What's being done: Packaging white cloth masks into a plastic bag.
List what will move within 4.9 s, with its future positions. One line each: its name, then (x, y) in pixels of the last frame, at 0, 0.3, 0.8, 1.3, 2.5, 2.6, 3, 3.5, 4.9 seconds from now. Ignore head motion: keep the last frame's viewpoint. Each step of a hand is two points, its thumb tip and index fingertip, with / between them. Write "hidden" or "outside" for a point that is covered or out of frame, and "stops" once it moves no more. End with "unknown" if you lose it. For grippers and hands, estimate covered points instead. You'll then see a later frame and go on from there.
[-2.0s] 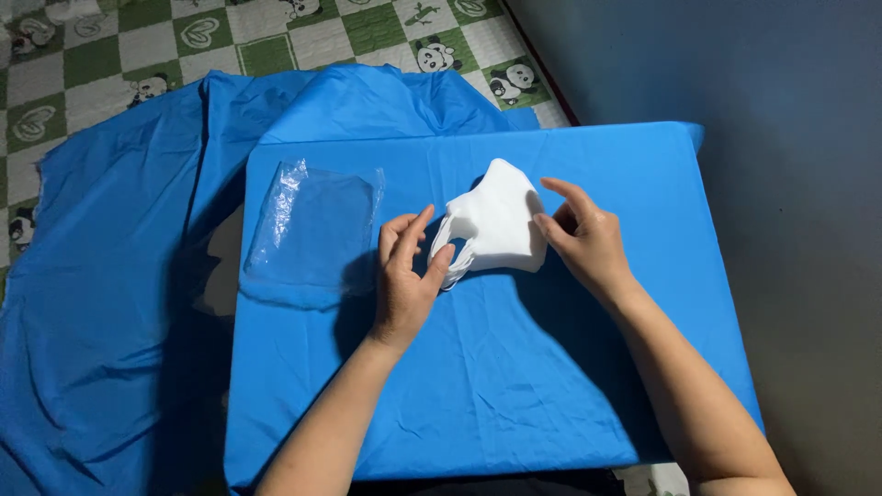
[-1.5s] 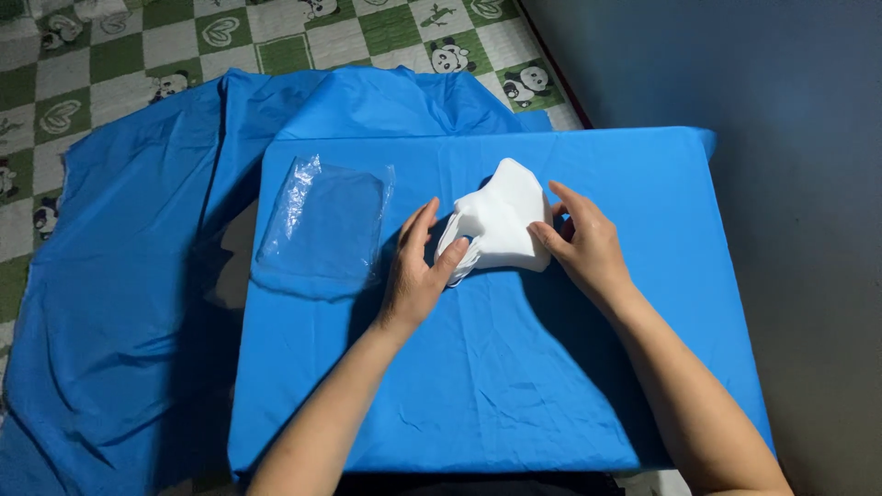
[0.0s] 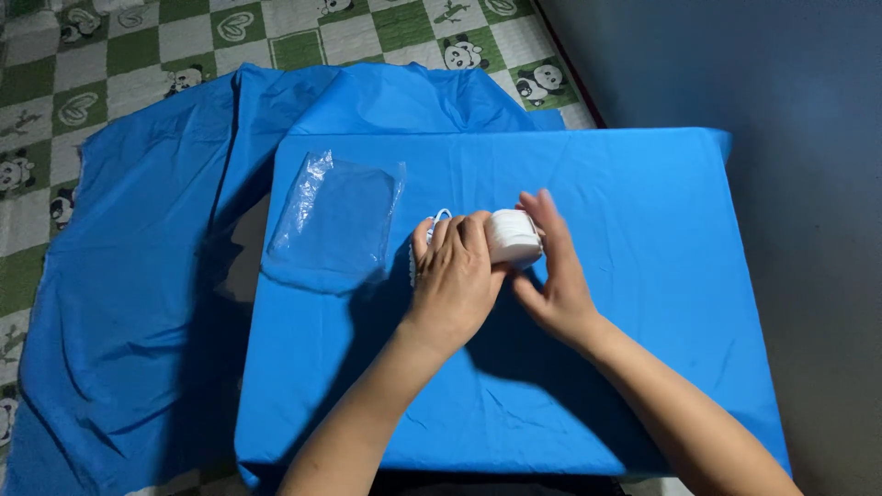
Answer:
stack of white cloth masks: (491, 237) (493, 237) (496, 238) (495, 239) (494, 240) (489, 240) (474, 256) (483, 282) (467, 306)
clear plastic bag: (339, 215) (339, 215) (339, 215) (339, 215) (339, 215) (339, 215) (339, 215) (339, 215) (350, 197)
left hand: (505, 268)/(486, 217) (503, 263)/(487, 219) (511, 261)/(488, 224) (509, 268)/(487, 222) (510, 266)/(491, 224) (507, 263)/(486, 221) (484, 283)/(455, 234) (486, 322)/(452, 239) (297, 213)/(304, 200)
right hand: (516, 270)/(544, 192) (513, 273)/(528, 202) (517, 273)/(547, 193) (513, 271)/(546, 193) (517, 278)/(534, 205) (512, 286)/(524, 204) (564, 253)/(567, 182) (516, 278)/(504, 245) (485, 286)/(481, 271)

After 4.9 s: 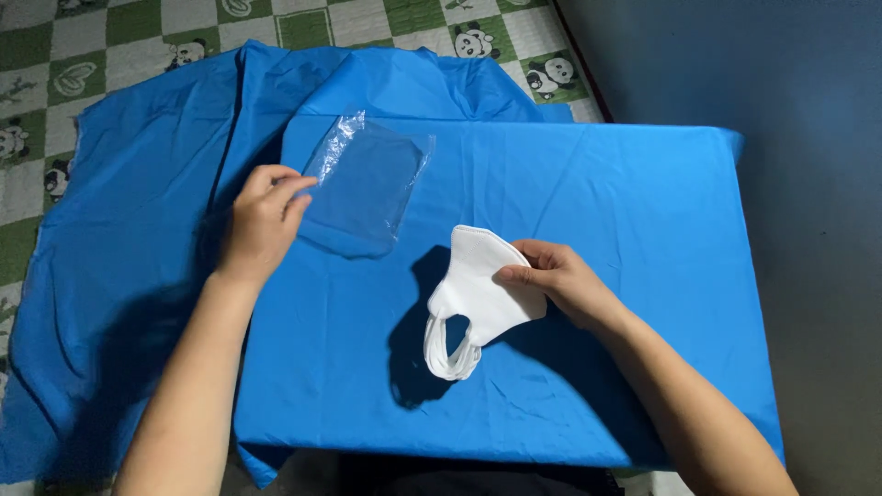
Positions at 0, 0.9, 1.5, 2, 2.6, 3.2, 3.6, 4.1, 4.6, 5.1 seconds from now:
stack of white cloth masks: (477, 295) (476, 304) (480, 314) (482, 319) (478, 320) (475, 303) (470, 301) (468, 288) (470, 280) (468, 277)
clear plastic bag: (364, 179) (402, 197) (425, 198) (450, 208) (448, 207) (448, 204) (459, 196) (462, 204) (467, 202) (476, 204)
left hand: (307, 193)/(315, 179) (384, 222)/(375, 231) (434, 235)/(443, 203) (467, 252)/(475, 215) (471, 250)/(476, 219) (452, 236)/(458, 218) (469, 241)/(475, 233) (456, 255)/(433, 202) (473, 269)/(466, 241) (465, 262)/(462, 251)
right hand: (496, 276)/(492, 261) (492, 283)/(486, 267) (492, 289)/(485, 274) (497, 291)/(492, 275) (495, 290)/(489, 274) (489, 285)/(482, 229) (488, 277)/(468, 258) (491, 278)/(482, 249) (497, 267)/(496, 240) (487, 341)/(478, 239)

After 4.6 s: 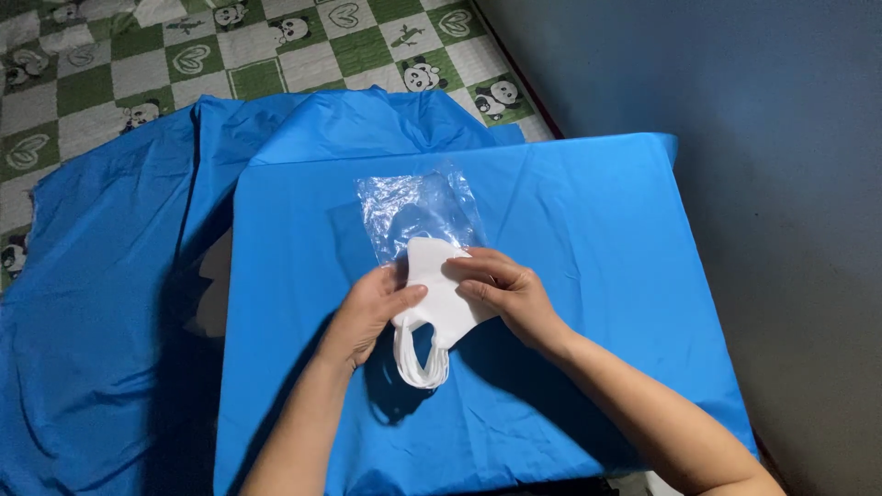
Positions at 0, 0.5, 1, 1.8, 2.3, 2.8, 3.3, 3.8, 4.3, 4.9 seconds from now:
stack of white cloth masks: (437, 299) (432, 296) (432, 297) (443, 277) (439, 261) (431, 227) (417, 223) (425, 212) (450, 217) (449, 210)
clear plastic bag: (420, 225) (428, 226) (431, 228) (435, 220) (431, 224) (422, 220) (414, 227) (425, 225) (449, 230) (448, 223)
left hand: (437, 288)/(430, 261) (428, 283)/(426, 271) (435, 279)/(431, 268) (414, 282)/(419, 258) (411, 295)/(375, 229) (423, 298)/(403, 221) (435, 307)/(430, 230) (418, 303)/(411, 232) (407, 282)/(411, 253) (461, 276)/(464, 228)
right hand: (460, 284)/(457, 257) (457, 357)/(436, 259) (470, 289)/(438, 267) (481, 265)/(441, 248) (481, 259)/(412, 247) (433, 242)/(419, 222) (430, 241)/(383, 214) (454, 243)/(424, 202) (490, 272)/(467, 230) (480, 267)/(463, 222)

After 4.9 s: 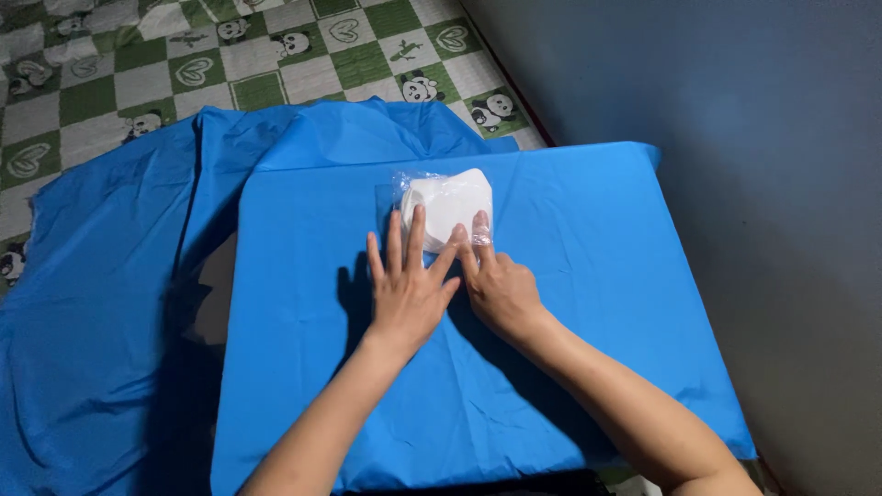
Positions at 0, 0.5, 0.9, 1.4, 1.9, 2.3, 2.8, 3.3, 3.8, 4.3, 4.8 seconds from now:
left hand: (458, 278)/(461, 231) (448, 269)/(401, 219) (444, 288)/(433, 277) (436, 272)/(410, 216) (437, 266)/(453, 211) (439, 255)/(419, 204) (459, 244)/(469, 216) (419, 268)/(417, 232) (415, 261)/(411, 257) (425, 245)/(415, 256) (424, 261)/(413, 230)
right hand: (476, 269)/(459, 225) (478, 272)/(461, 227) (485, 270)/(470, 226) (483, 272)/(457, 236) (482, 275)/(455, 240) (480, 274)/(456, 239) (457, 310)/(435, 281) (478, 280)/(455, 263) (487, 284)/(481, 279) (499, 241)/(506, 240) (500, 247)/(503, 251)

